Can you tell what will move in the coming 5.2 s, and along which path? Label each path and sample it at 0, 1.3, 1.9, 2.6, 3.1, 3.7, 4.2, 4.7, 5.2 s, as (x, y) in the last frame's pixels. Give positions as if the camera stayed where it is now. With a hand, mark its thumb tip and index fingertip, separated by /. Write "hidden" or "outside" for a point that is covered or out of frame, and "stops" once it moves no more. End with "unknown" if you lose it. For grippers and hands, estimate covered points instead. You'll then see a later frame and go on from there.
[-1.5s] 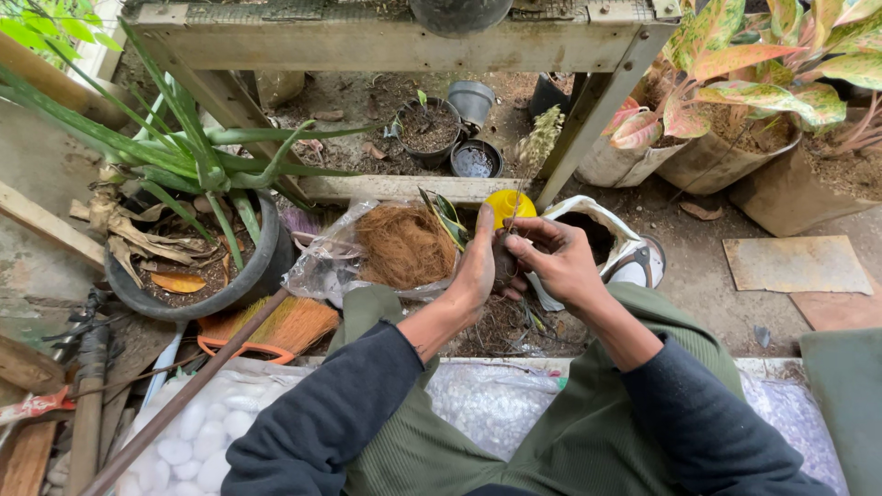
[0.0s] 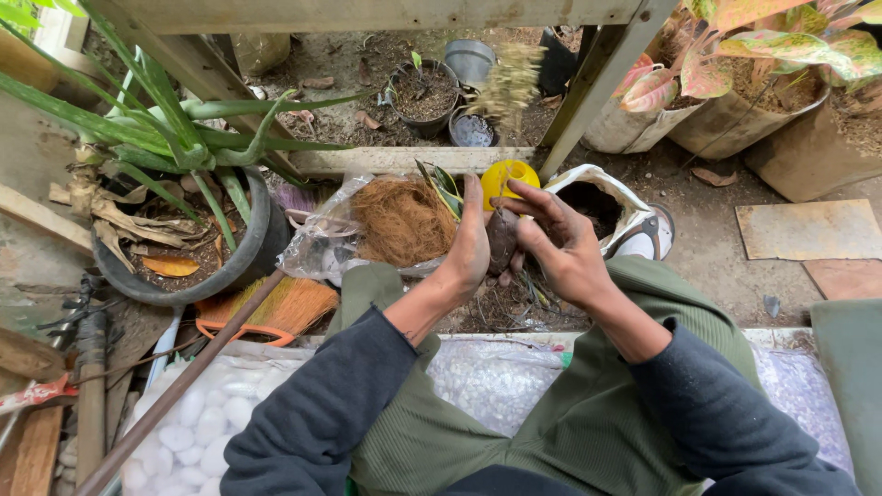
left hand: (468, 175)/(531, 238) (486, 190)/(549, 224) (471, 178)/(539, 221) (478, 172)/(553, 207) (472, 173)/(524, 248) (479, 180)/(532, 230) (476, 189)/(523, 214) (477, 181)/(537, 244) (473, 179)/(530, 237)
right hand: (526, 224)/(514, 192) (519, 227)/(498, 221) (520, 213)/(513, 188) (527, 212)/(501, 215) (532, 203)/(498, 194) (538, 197)/(498, 204) (532, 210)/(489, 203) (534, 214)/(495, 204) (529, 216)/(498, 199)

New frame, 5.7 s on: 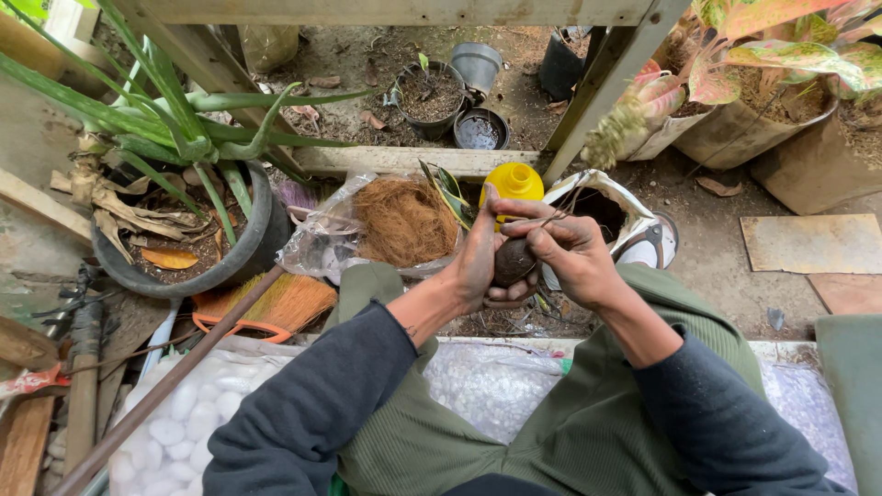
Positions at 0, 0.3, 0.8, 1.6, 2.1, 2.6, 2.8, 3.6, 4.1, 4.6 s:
small leafy plant with a soil root ball: (515, 259) (517, 261) (519, 256) (581, 206) (578, 214) (588, 232) (585, 238) (586, 236) stops
left hand: (482, 184)/(529, 273) (484, 186)/(526, 284) (473, 188)/(527, 273) (550, 233)/(564, 237) (561, 242)/(546, 229) (568, 260)/(536, 234) (572, 262)/(539, 238) (577, 271)/(544, 242) (569, 257)/(546, 242) (563, 255)/(567, 227)
right hand: (532, 236)/(508, 231) (547, 244)/(510, 227) (536, 227)/(497, 203) (632, 162)/(588, 171) (610, 171)/(583, 185) (621, 173)/(606, 203) (606, 180)/(600, 206) (614, 178)/(606, 207) stops

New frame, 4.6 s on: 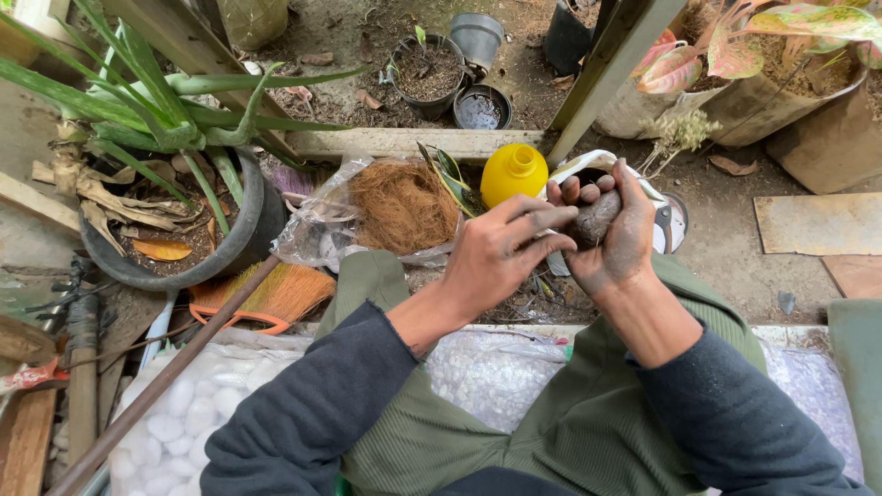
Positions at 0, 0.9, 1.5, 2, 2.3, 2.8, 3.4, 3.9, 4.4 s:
left hand: (565, 245)/(569, 214) (553, 252)/(583, 247) (556, 253)/(599, 251) (576, 249)/(568, 159) (571, 257)/(565, 174) (581, 251)/(583, 215) (578, 258)/(583, 200) (579, 250)/(574, 215) (583, 256)/(558, 236)
right hand: (626, 162)/(610, 188) (605, 177)/(595, 198) (599, 174)/(591, 194) (612, 162)/(593, 189) (625, 162)/(605, 187) (648, 163)/(613, 186) (645, 153)/(605, 176) (650, 155)/(605, 176) (636, 177)/(593, 194)

